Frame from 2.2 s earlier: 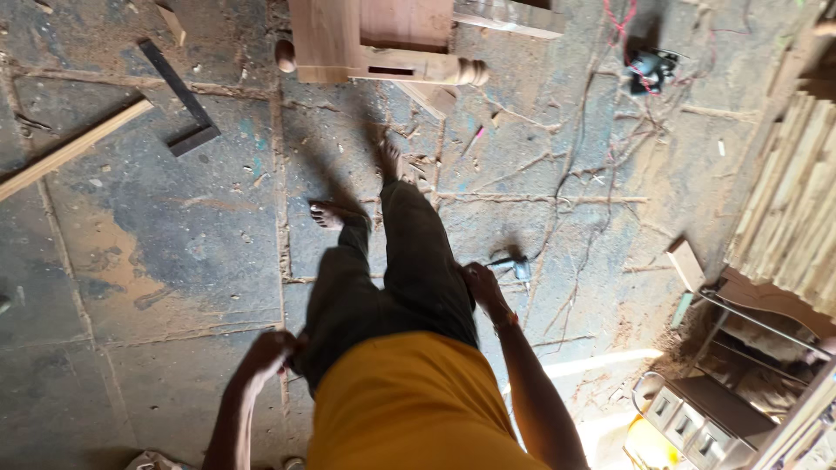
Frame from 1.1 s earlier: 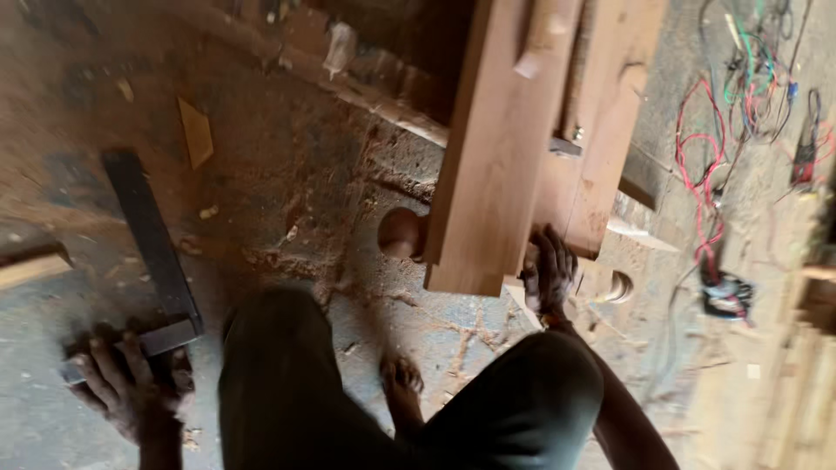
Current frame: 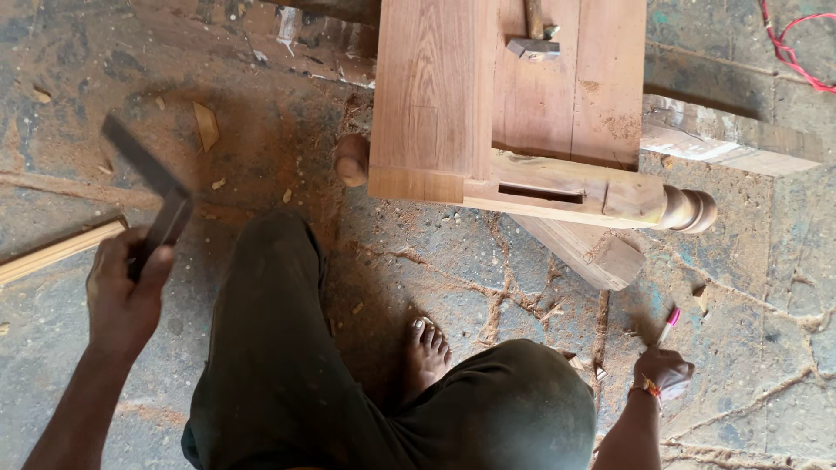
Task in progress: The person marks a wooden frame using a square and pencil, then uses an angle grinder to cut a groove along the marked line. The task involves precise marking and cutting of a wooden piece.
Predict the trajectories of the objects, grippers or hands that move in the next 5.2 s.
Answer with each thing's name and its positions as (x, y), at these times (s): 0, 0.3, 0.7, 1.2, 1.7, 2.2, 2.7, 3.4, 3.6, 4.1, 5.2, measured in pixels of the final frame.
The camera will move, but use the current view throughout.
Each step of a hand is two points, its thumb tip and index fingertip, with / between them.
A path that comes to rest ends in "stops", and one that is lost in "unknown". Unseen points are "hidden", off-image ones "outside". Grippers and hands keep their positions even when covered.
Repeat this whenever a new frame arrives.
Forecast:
black metal try square: (155, 176) (364, 145) (468, 111) (477, 123) (477, 124) (457, 140) (447, 141) (435, 138) (436, 142) (443, 141) (451, 139)
pen with pink cap: (667, 328) (699, 352) (705, 419) (645, 359) (545, 252) (507, 229) (503, 203) (489, 156) (492, 154) (495, 160) (523, 229)
left hand: (179, 251)/(151, 235) (347, 249)/(332, 210) (402, 185)/(412, 155) (399, 186)/(419, 157) (392, 198)/(409, 166) (380, 217)/(397, 184) (389, 218)/(400, 188) (391, 211)/(397, 180) (388, 213)/(396, 181) (387, 209)/(399, 181) (394, 208)/(407, 181)
right hand: (654, 333)/(657, 347) (673, 360)/(662, 366) (659, 379)/(657, 380) (613, 320)/(615, 313) (528, 228)/(533, 217) (486, 201)/(487, 193) (480, 180)/(479, 180) (466, 142)/(467, 138) (471, 139)/(467, 136) (472, 164)/(467, 173) (492, 207)/(492, 205)

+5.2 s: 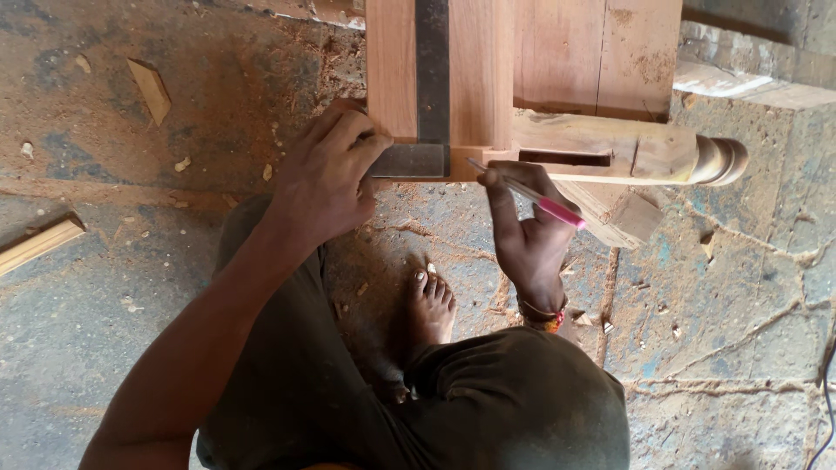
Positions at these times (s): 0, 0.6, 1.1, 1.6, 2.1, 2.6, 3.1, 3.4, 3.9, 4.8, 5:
black metal try square: (432, 91) (435, 92) (437, 91) (432, 92) (431, 81) (429, 74) (431, 74) (428, 68) (433, 64) (438, 68) (436, 74)
pen with pink cap: (529, 195) (460, 185) (449, 172) (446, 173) (458, 123) (400, 78) (399, 65) (399, 66) (418, 51) (424, 114) (497, 142)
right hand: (491, 173)/(492, 170) (467, 160)/(460, 145) (457, 148)/(452, 130) (452, 151)/(449, 132) (451, 115)/(443, 107) (415, 108)/(423, 112) (429, 103)/(432, 106) (416, 99)/(425, 101) (426, 76)/(430, 85) (439, 125)/(439, 122) (479, 144)/(478, 138)

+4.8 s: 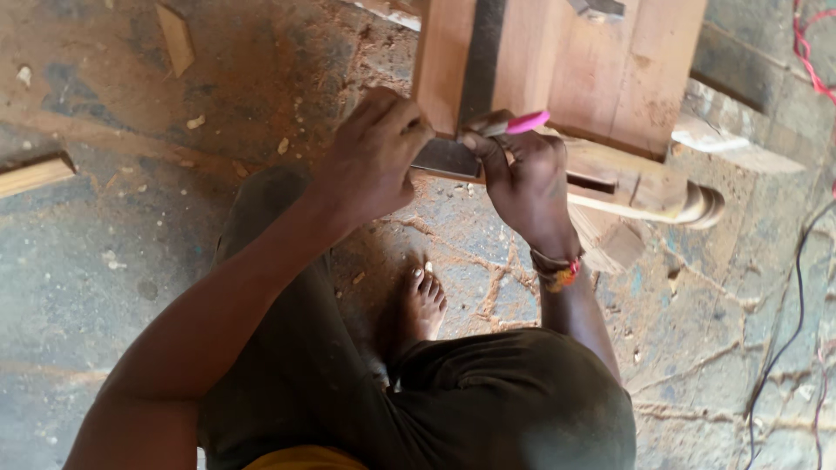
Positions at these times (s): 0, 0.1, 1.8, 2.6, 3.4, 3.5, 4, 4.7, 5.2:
pen with pink cap: (504, 127) (579, 162) (600, 394) outside stops
handheld electric disc cutter: hidden hidden hidden hidden hidden hidden (822, 246) (711, 379) (572, 452)
red twisted power cord: (813, 55) (813, 55) (813, 55) (813, 55) (813, 55) (813, 55) (813, 55) outside (650, 317)
left hand: (402, 169)/(419, 137) (400, 173)/(424, 136) (299, 233)/(288, 208) (654, 126)/(659, 70) (625, 245)/(635, 203) (619, 273)/(626, 234) (612, 295)/(625, 259) (614, 288)/(617, 249) (662, 290)/(672, 261)
right hand: (477, 138)/(477, 136) (515, 162)/(514, 157) (445, 447)/(430, 442) (717, 291)/(754, 301) (543, 387)/(571, 395) (531, 399)/(555, 410) outside (688, 407)/(670, 413) (552, 469)/(541, 467)

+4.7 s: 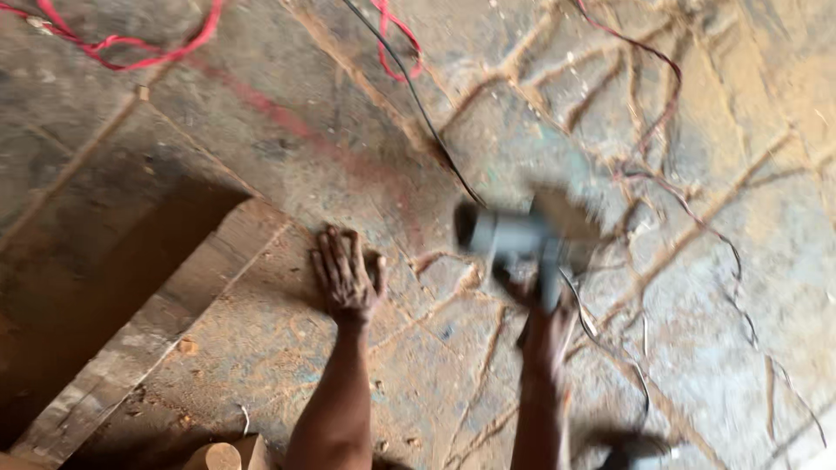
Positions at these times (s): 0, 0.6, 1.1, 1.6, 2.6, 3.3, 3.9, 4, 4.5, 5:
handheld electric disc cutter: (529, 238) (533, 385) (499, 323) (493, 299) (526, 252) (487, 238) (185, 323) (121, 332) (148, 342) (116, 376)
red twisted power cord: (281, 117) (431, 243) (408, 164) (249, 369) (257, 296) (203, 419) outside stops
left hand: (382, 253)/(350, 226) (445, 200)/(432, 170) (439, 116)/(424, 60) outside (367, 348)/(342, 322) (392, 359)/(366, 323) outside outside outside outside
right hand: (528, 283)/(532, 296) (518, 422)/(516, 425) (493, 316)/(518, 327) (478, 287)/(482, 298) (547, 236)/(532, 232) (581, 185)/(545, 208) (73, 230)/(134, 282) outside/(67, 297) (11, 283)/(95, 297) (80, 250)/(140, 263)

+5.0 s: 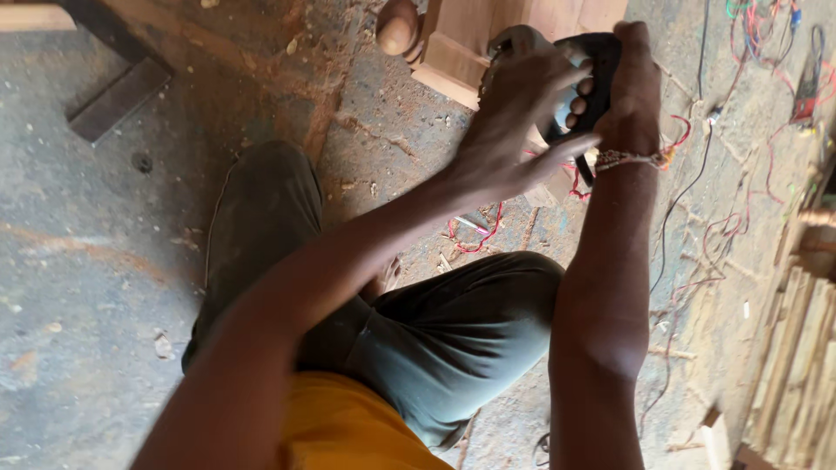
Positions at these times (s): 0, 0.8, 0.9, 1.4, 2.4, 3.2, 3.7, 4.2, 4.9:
handheld electric disc cutter: (549, 85) (535, 72) (536, 69) (537, 69) (534, 63) (534, 62) (539, 54) (542, 47) (547, 38)
left hand: (578, 140)/(566, 66) (650, 73)/(607, 6) (649, 74)/(607, 6) (654, 75)/(612, 5) (653, 68)/(610, 1) (654, 65)/outside (658, 58)/outside (661, 50)/outside (661, 38)/outside
right hand: (627, 31)/(600, 63) (634, 18)/(612, 23) (641, 19)/(614, 24) (638, 17)/(614, 19) (654, 4)/(619, 20) outside/(620, 19) outside/(620, 5) outside outside

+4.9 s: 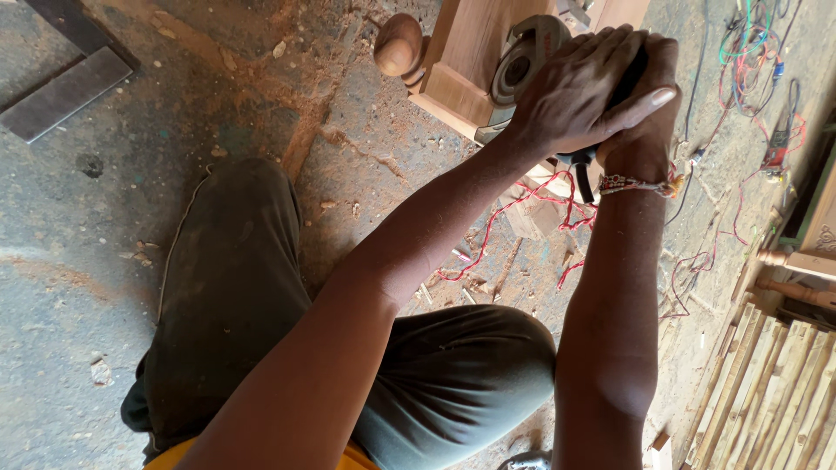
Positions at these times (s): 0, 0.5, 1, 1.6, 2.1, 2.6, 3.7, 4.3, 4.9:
handheld electric disc cutter: (546, 78) (546, 68) (553, 63) (555, 58) (542, 75) (529, 112) (516, 100) (517, 93) (520, 87)
left hand: (659, 101)/(629, 30) (661, 84)/(630, 20) (668, 74)/(639, 13) (672, 66)/(639, 15) (658, 91)/(627, 38) (642, 139)/(610, 83) (632, 131)/(595, 59) (634, 122)/(599, 52) (637, 113)/(602, 47)
right hand: (664, 36)/(620, 41) (665, 25)/(621, 33) (674, 16)/(630, 22) (672, 10)/(631, 19) (658, 33)/(620, 44) (643, 75)/(607, 82) (629, 66)/(600, 58) (635, 60)/(600, 58) (639, 49)/(600, 51)

